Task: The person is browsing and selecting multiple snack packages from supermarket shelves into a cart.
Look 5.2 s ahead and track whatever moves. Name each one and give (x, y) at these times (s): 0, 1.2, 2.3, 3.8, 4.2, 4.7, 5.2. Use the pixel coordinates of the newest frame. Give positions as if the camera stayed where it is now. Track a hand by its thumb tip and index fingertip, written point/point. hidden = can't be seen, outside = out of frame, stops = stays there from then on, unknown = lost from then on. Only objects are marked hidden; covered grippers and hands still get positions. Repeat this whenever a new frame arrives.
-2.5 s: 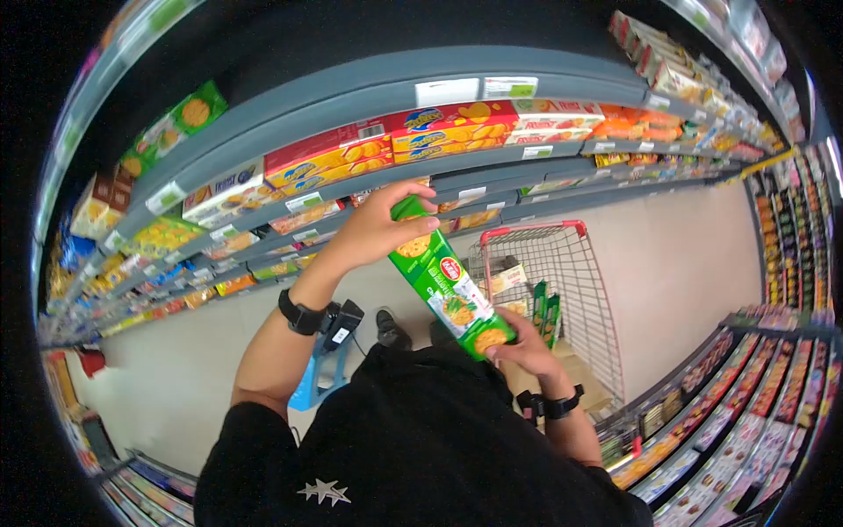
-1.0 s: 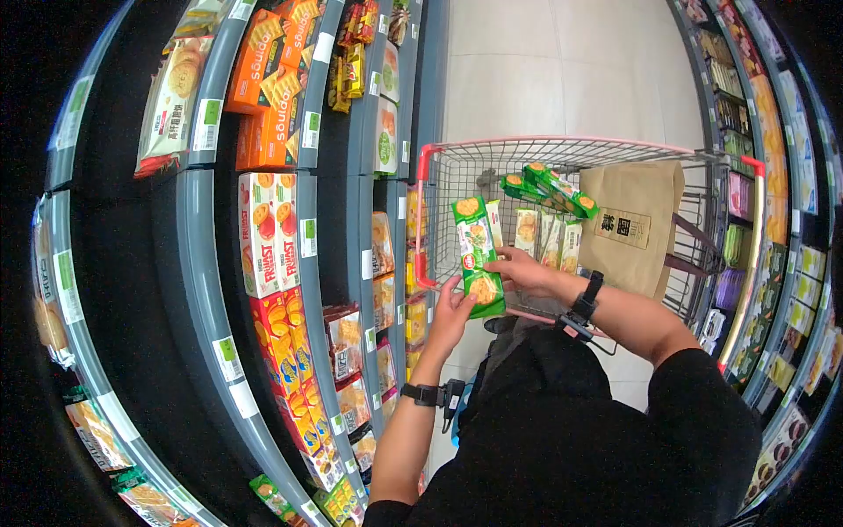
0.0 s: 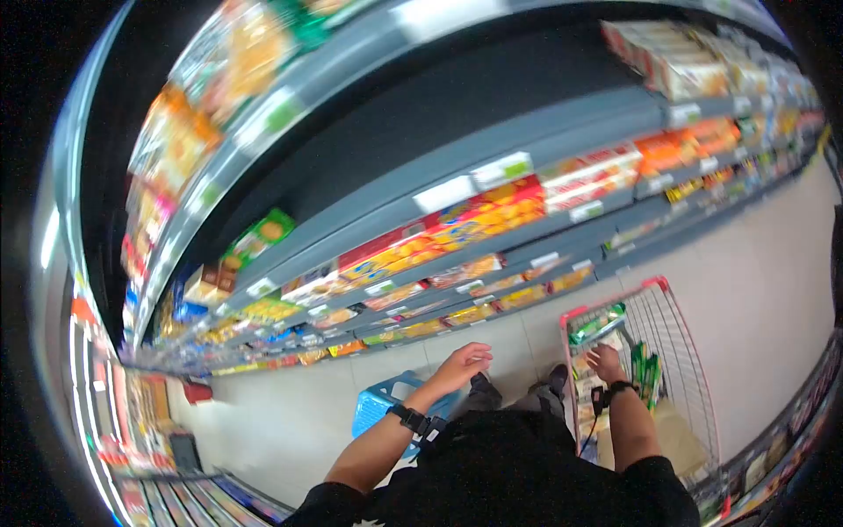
green cracker packet: (257, 240) (256, 249) (560, 392) (582, 359) (607, 356) (590, 349) (593, 341)
left hand: (484, 362)/(489, 349) (251, 266)/(243, 233) (520, 405)/(538, 376) (558, 389)/(564, 369) (565, 376)/(572, 360) outside/(670, 492) (244, 491)/(260, 444)
right hand: (599, 344)/(595, 342) (472, 376)/(470, 369) (611, 382)/(608, 369) (599, 372)/(588, 358) (615, 362)/(603, 362) (604, 342)/(599, 347) (577, 354)/(580, 352)

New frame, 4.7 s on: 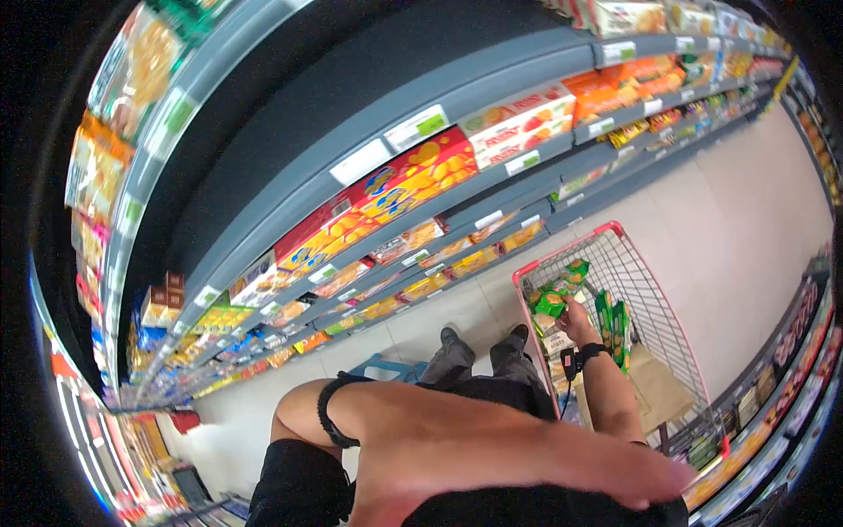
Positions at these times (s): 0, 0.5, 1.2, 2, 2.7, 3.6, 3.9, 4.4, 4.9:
white and purple Fruist blueberry box: (253, 277) (253, 277) (253, 277) (255, 284) (292, 355) (309, 355) (316, 369) (310, 376) (316, 370)
left hand: outside/(647, 484) (201, 506)/(156, 446) (238, 378)/(238, 348) (249, 297)/(242, 278) (276, 373)/(265, 346) (296, 385)/(295, 351) (262, 392)/(266, 371) (248, 390)/(255, 372) (252, 380)/(262, 366)
right hand: (563, 295)/(559, 300) (536, 311)/(539, 309) (511, 343)/(530, 324) (468, 356)/(474, 339) (318, 375)/(316, 342) (285, 353)/(296, 327) (334, 318)/(335, 322) (330, 328)/(331, 345) (342, 324)/(339, 346)

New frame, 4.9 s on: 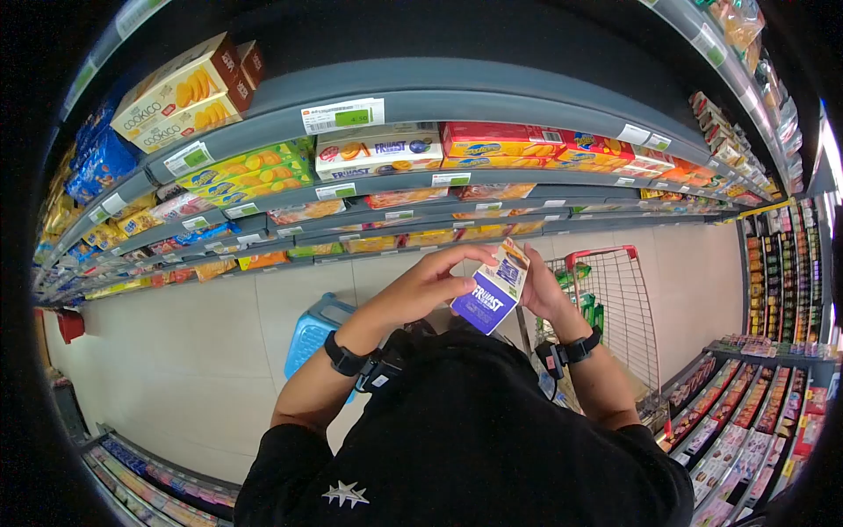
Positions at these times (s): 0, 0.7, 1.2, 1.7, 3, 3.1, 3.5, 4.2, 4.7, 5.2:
white and purple Fruist blueberry box: (494, 289) (515, 285) (550, 286) (599, 291) (568, 335) (571, 335) (562, 329) (568, 328) stops
white and purple Fruist blueberry box: (378, 152) (378, 152) (378, 152) (378, 152) (378, 152) (378, 152) (378, 152) (384, 153) (378, 156) (381, 168)
left hand: (475, 285)/(496, 264) (514, 270)/(530, 257) (581, 269)/(586, 259) (649, 279)/(650, 271) (608, 295)/(610, 290) (599, 292)/(600, 286) (557, 260)/(558, 249) (412, 169)/(404, 132) (402, 179)/(395, 137) (387, 185)/(391, 151)
right hand: (530, 243)/(502, 266) (547, 248)/(519, 264) (575, 252)/(550, 259) (619, 261)/(604, 262) (590, 323)/(581, 324) (593, 325)/(585, 326) (588, 309)/(590, 309) (568, 275)/(569, 268) (548, 287)/(547, 284) (541, 289)/(540, 286)

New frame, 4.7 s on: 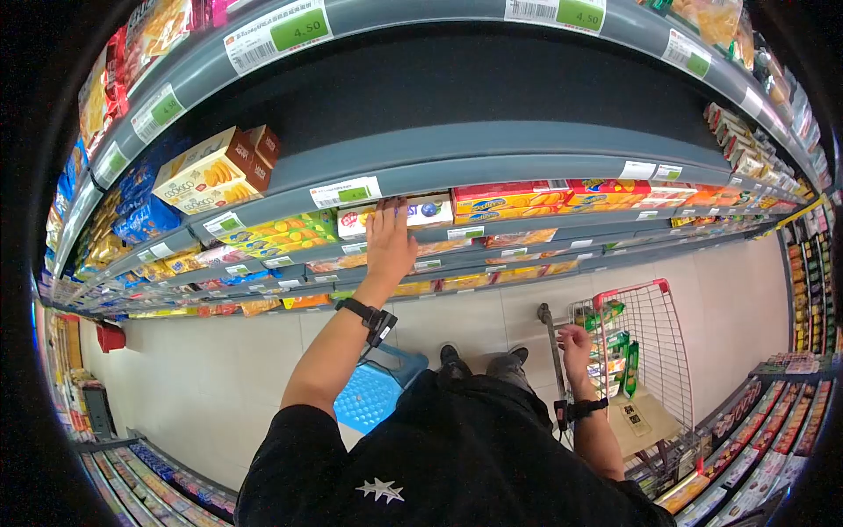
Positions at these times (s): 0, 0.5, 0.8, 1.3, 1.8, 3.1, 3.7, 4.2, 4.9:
white and purple Fruist blueberry box: (394, 216) (393, 230) (431, 278) (516, 330) (568, 344) (647, 335) (664, 332) (622, 371) (610, 369)
left hand: (413, 239)/(403, 201) (395, 247)/(395, 217) (416, 290)/(414, 256) (499, 347)/(510, 305) (574, 341)/(585, 325) (681, 324)/(674, 321) (655, 347)/(664, 342) (632, 331)/(635, 323) (553, 290)/(555, 276)
right hand: (565, 332)/(565, 330) (557, 336)/(556, 332) (538, 335)/(543, 317) (552, 340)/(561, 310) (600, 316)/(582, 315) (651, 315)/(636, 315) (662, 330)/(650, 327) (625, 364)/(619, 368) (623, 336)/(620, 337)

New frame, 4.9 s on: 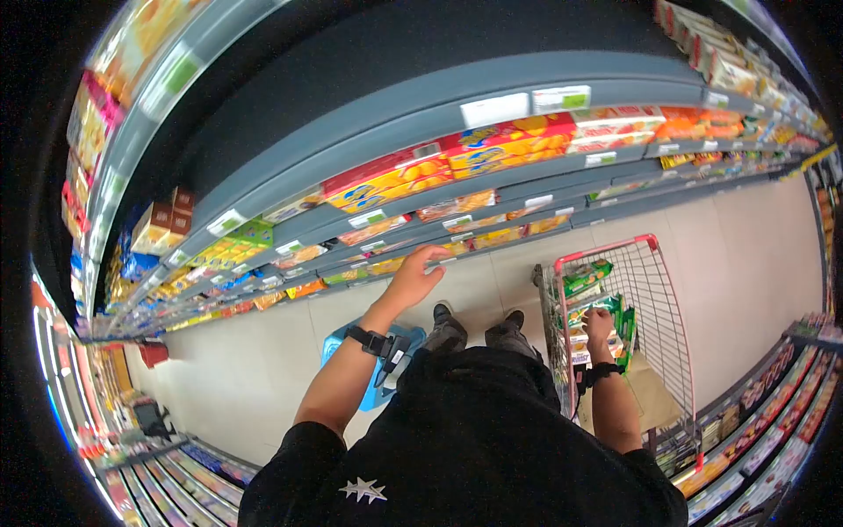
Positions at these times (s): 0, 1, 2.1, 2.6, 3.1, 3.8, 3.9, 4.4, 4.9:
white and purple Fruist blueberry box: (292, 207) hidden (312, 286) (376, 299) (383, 303) (369, 300) (370, 299) (413, 273) (506, 290)
left hand: (443, 270)/(447, 253) (295, 207)/(292, 192) (299, 295)/(290, 260) (318, 294)/(345, 272) (324, 299)/(355, 278) (321, 303)/(341, 287) (323, 303)/(343, 287) (361, 271)/(378, 251) (462, 268)/(466, 258)
right hand: (590, 308)/(588, 309) (476, 300)/(476, 299) (308, 317)/(282, 289) (445, 264)/(438, 263) (443, 276)/(430, 273) (434, 269)/(419, 266) (437, 269)/(422, 266) (481, 275)/(475, 269) (557, 321)/(556, 314)

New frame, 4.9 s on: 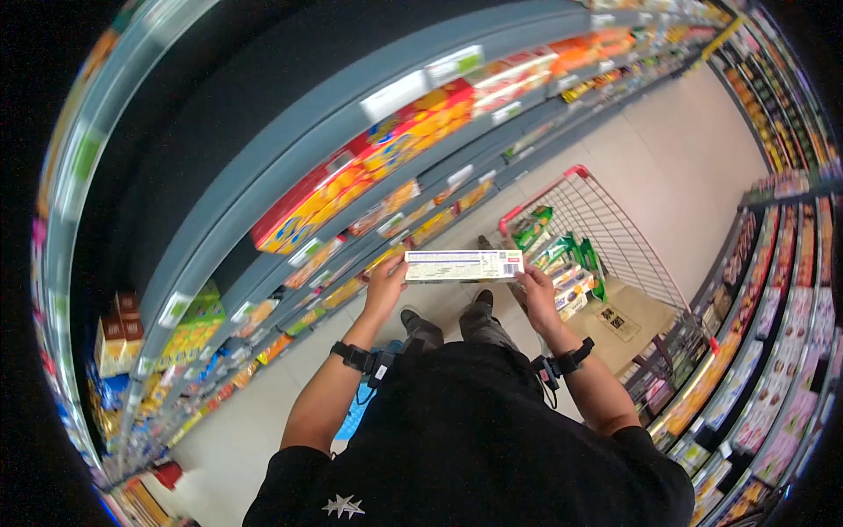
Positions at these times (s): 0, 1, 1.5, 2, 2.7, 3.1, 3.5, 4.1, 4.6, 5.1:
white and purple Fruist blueberry box: (464, 266) (556, 270) hidden hidden hidden hidden hidden hidden hidden hidden
red and yellow biscuit box: (307, 200) (307, 200) (307, 200) (310, 208) (322, 274) (425, 275) (524, 283) (563, 267) (560, 277) (556, 276)
left hand: (414, 262)/(413, 252) (495, 249)/(488, 238) (298, 264)/(271, 257) (275, 249)/(253, 231) (287, 322)/(264, 294) (363, 306)/(366, 288) (528, 293)/(529, 270) (583, 289)/(569, 234) (579, 316)/(596, 265) (577, 317)/(591, 269)
right hand: (524, 275)/(520, 270) (576, 284)/(575, 277) (483, 230)/(473, 210) (405, 263)/(392, 243) (359, 287)/(361, 237) (479, 256)/(472, 233) (568, 256)/(552, 245) (608, 254)/(598, 254) (592, 254)/(587, 256) (591, 251)/(587, 256)

